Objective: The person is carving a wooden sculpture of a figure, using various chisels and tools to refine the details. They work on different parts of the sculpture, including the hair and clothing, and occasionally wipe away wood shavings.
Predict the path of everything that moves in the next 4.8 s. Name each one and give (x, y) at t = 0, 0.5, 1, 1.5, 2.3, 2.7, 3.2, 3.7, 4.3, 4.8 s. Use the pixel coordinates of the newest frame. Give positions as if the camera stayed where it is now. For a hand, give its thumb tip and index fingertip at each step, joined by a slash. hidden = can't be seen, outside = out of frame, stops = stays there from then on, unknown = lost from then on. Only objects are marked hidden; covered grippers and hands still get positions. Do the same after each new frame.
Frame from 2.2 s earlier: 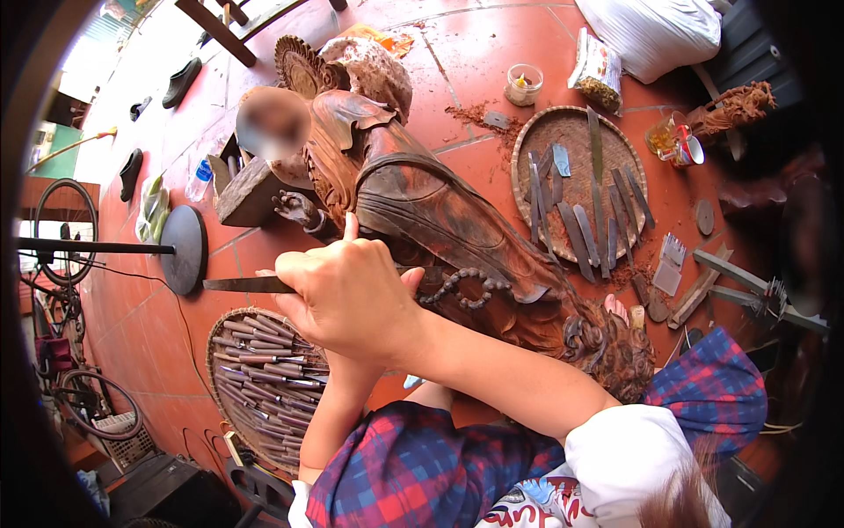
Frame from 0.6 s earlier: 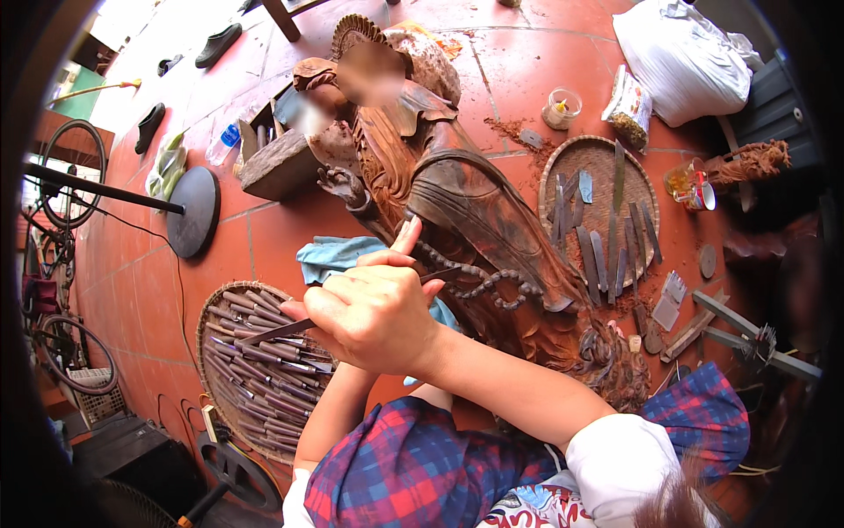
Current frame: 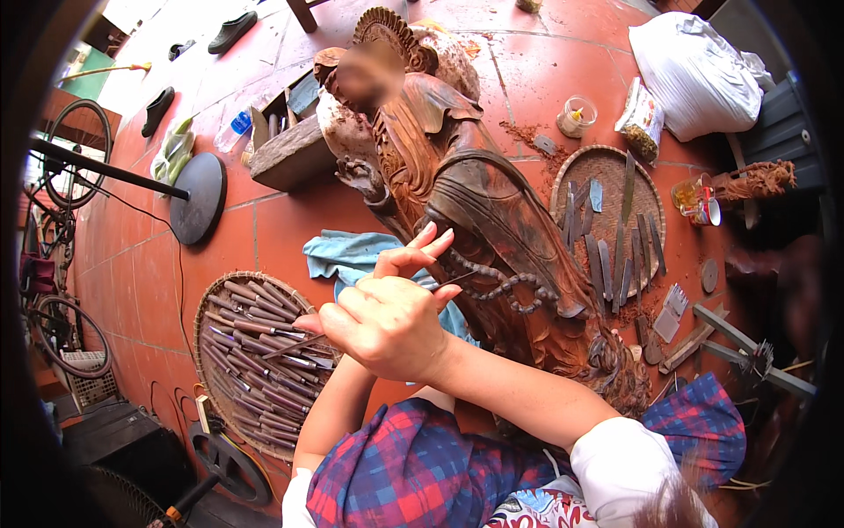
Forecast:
long flat metal scraper blade: (359, 321) (376, 332) (377, 312) (399, 330) (351, 312) (370, 274) (343, 275) (358, 270) (337, 207) (333, 239)
left hand: (465, 301)/(433, 259) (471, 312)/(437, 263) (456, 301)/(440, 258) (464, 299)/(444, 254) (463, 304)/(445, 247) (464, 298)/(445, 246) (454, 295)/(436, 251) (449, 286)/(434, 250) (464, 268)/(447, 248) (457, 260)/(428, 239)
right hand: (309, 333)/(352, 327) (315, 360)/(359, 337) (322, 347)/(362, 324) (336, 364)/(376, 338) (304, 342)/(361, 318) (319, 292)/(363, 282) (287, 297)/(348, 290) (298, 283)/(353, 281) (319, 194)/(364, 263) (312, 233)/(364, 265)

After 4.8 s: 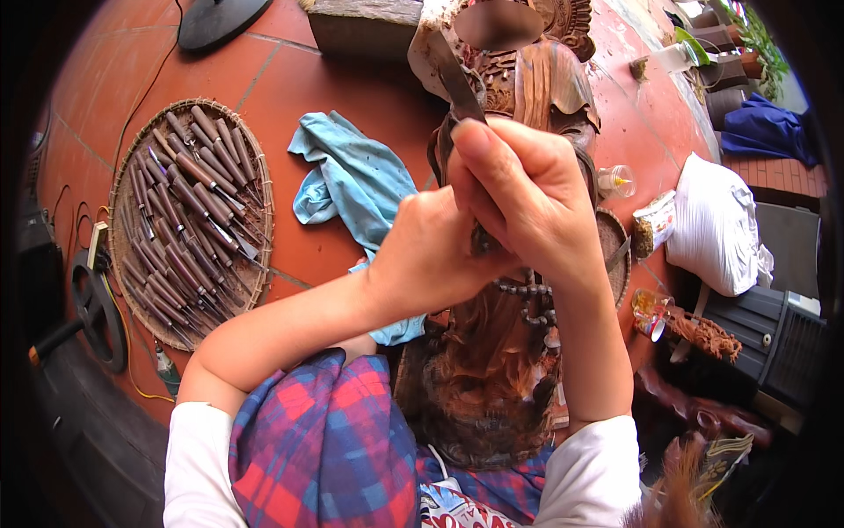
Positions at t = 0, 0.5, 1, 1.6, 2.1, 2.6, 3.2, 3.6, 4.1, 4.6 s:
long flat metal scraper blade: (472, 132) (416, 137) (427, 94) (588, 132) (562, 123) (599, 121) (589, 119) (593, 134) (563, 106) (530, 125)
left hand: (519, 242)/(504, 202) (501, 248)/(497, 205) (498, 221)/(494, 175) (523, 220)/(515, 160) (508, 204)/(504, 158) (536, 206)/(505, 157) (535, 200)/(504, 160) (532, 218)/(508, 167) (521, 202)/(511, 145) (525, 223)/(494, 162)
right hand: (472, 104)/(466, 188) (392, 167)/(418, 212) (398, 81)/(412, 143) (585, 42)/(560, 114) (557, 38)/(556, 106) (611, 43)/(594, 116) (621, 52)/(599, 116) (604, 35)/(581, 111) (583, 21)/(555, 93) (553, 33)/(542, 122)

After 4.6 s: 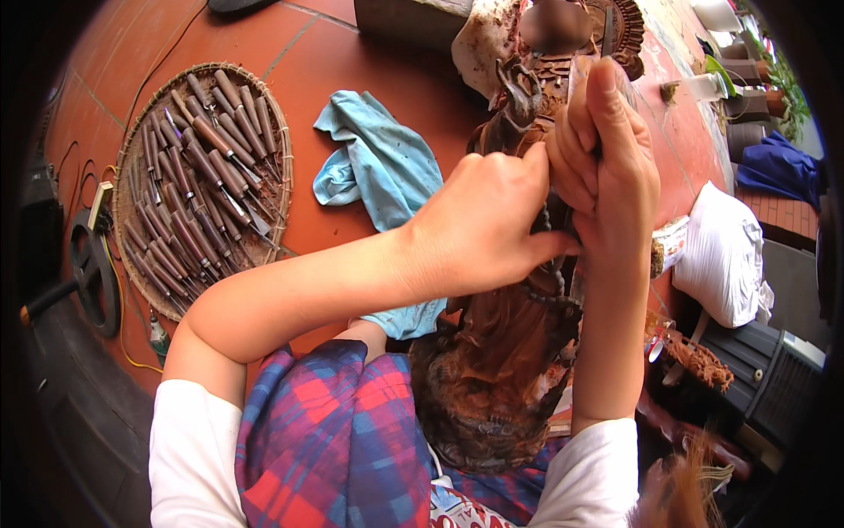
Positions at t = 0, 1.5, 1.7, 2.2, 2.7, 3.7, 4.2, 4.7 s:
long flat metal scraper blade: (593, 139) (536, 109) (544, 94) (522, 109) (597, 107) (637, 141) (621, 133) (620, 103)
left hand: (563, 233)/(540, 167) (543, 233)/(542, 177) (544, 222)/(544, 165) (551, 222)/(540, 175) (556, 223)/(551, 185) (567, 197)/(553, 175) (568, 215)/(542, 189) (572, 199)/(554, 176)
right hand: (629, 54)/(605, 138) (517, 63)/(514, 126) (513, 47)/(506, 101) (520, 32)/(515, 98) (616, 30)/(593, 94) (699, 63)/(660, 123) (667, 47)/(636, 118) (649, 14)/(619, 88)

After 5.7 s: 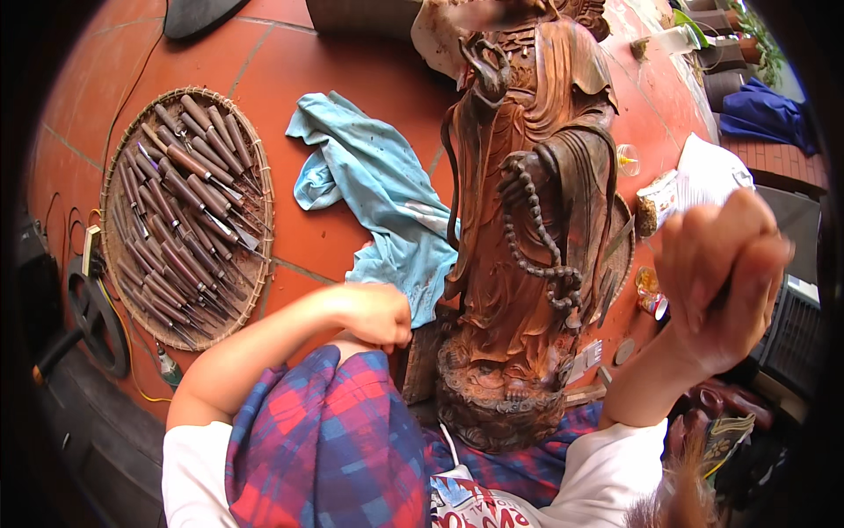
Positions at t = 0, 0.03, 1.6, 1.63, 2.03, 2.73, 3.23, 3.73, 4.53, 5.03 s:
long flat metal scraper blade: (738, 271) (754, 262) (428, 157) (419, 148) (407, 155) (399, 115) (445, 77) (453, 73) (470, 46) (440, 84)
left hand: (415, 322)/(405, 332) (401, 346)/(398, 349) (512, 234)/(519, 162) (511, 228)/(518, 161) (506, 219)/(513, 149) (503, 200)/(506, 130) (508, 202)/(514, 150) (507, 195)/(524, 155) (504, 171)/(512, 147) (494, 166)/(501, 145)
right hand: (773, 198)/(701, 243) (786, 247)/(712, 276) (337, 128)/(396, 162) (332, 118)/(391, 152) (303, 135)/(371, 152) (314, 89)/(375, 116) (375, 30)/(416, 82) (397, 22)/(428, 90) outside/(437, 43) (358, 17)/(388, 63)

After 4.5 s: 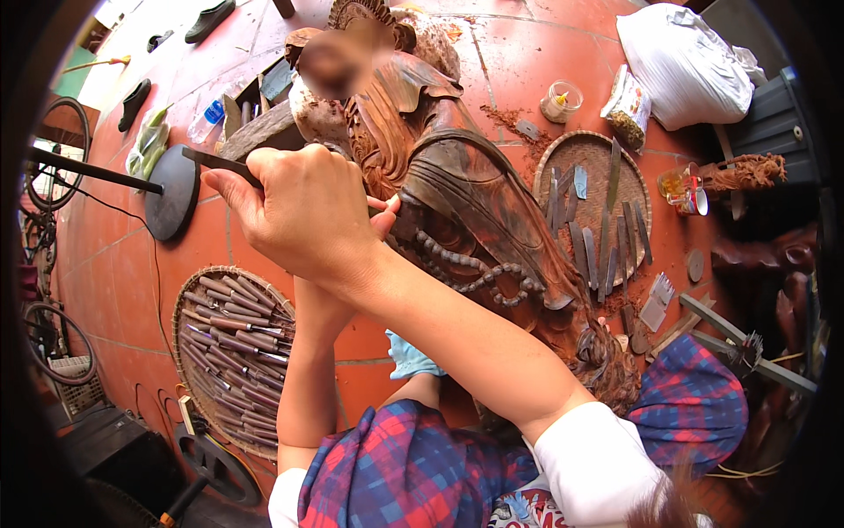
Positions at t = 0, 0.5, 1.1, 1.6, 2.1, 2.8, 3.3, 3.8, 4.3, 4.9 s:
long flat metal scraper blade: (283, 187) (296, 217) (298, 250) (290, 234) (301, 231) (305, 225) (269, 241) (283, 221) (270, 231) (295, 232)
left hand: (396, 227)/(388, 206) (392, 227)/(383, 209) (408, 233)/(388, 208) (399, 229)/(387, 196) (404, 223)/(391, 196) (398, 220)/(393, 191) (372, 213)/(353, 187) (391, 218)/(368, 206) (375, 229)/(356, 215) (383, 221)/(369, 206)
right hand: (216, 178)/(270, 200) (218, 231)/(262, 228) (231, 272)/(279, 266) (228, 262)/(271, 249) (237, 251)/(282, 240) (238, 244)/(278, 234) (210, 266)/(248, 250) (222, 240)/(262, 234) (210, 254)/(257, 249) (231, 260)/(272, 248)

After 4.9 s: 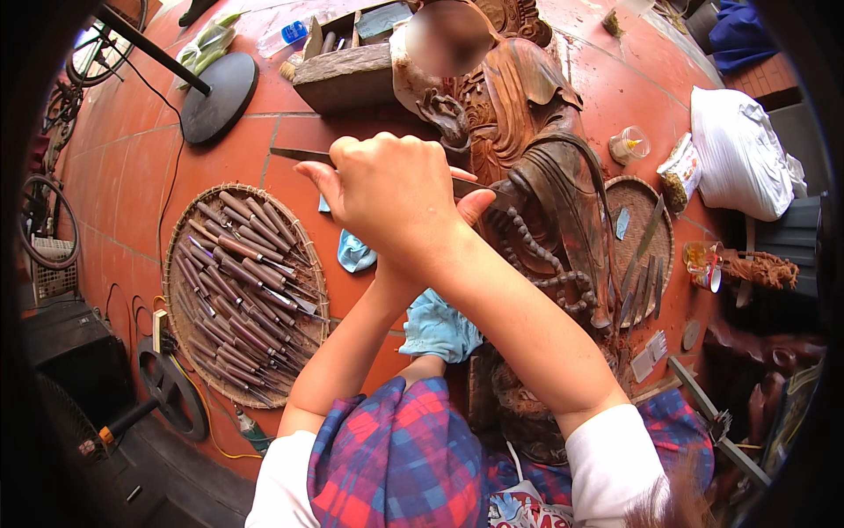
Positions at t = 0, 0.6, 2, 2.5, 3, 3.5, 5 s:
long flat metal scraper blade: (385, 170) (388, 176) (478, 299) (478, 307) (463, 319) (455, 301) (425, 296)
left hand: (478, 194)/(466, 174) (491, 193)/(482, 170) (512, 241)/(500, 215) (512, 236)/(496, 208) (510, 250)/(486, 231) (504, 247)/(476, 218) (484, 249)/(465, 218)
right hand: (303, 173)/(350, 178) (301, 188)/(351, 188) (457, 419)/(477, 349) (469, 427)/(490, 346) (448, 430)/(474, 355) (427, 406)/(474, 333) (384, 396)/(454, 321)

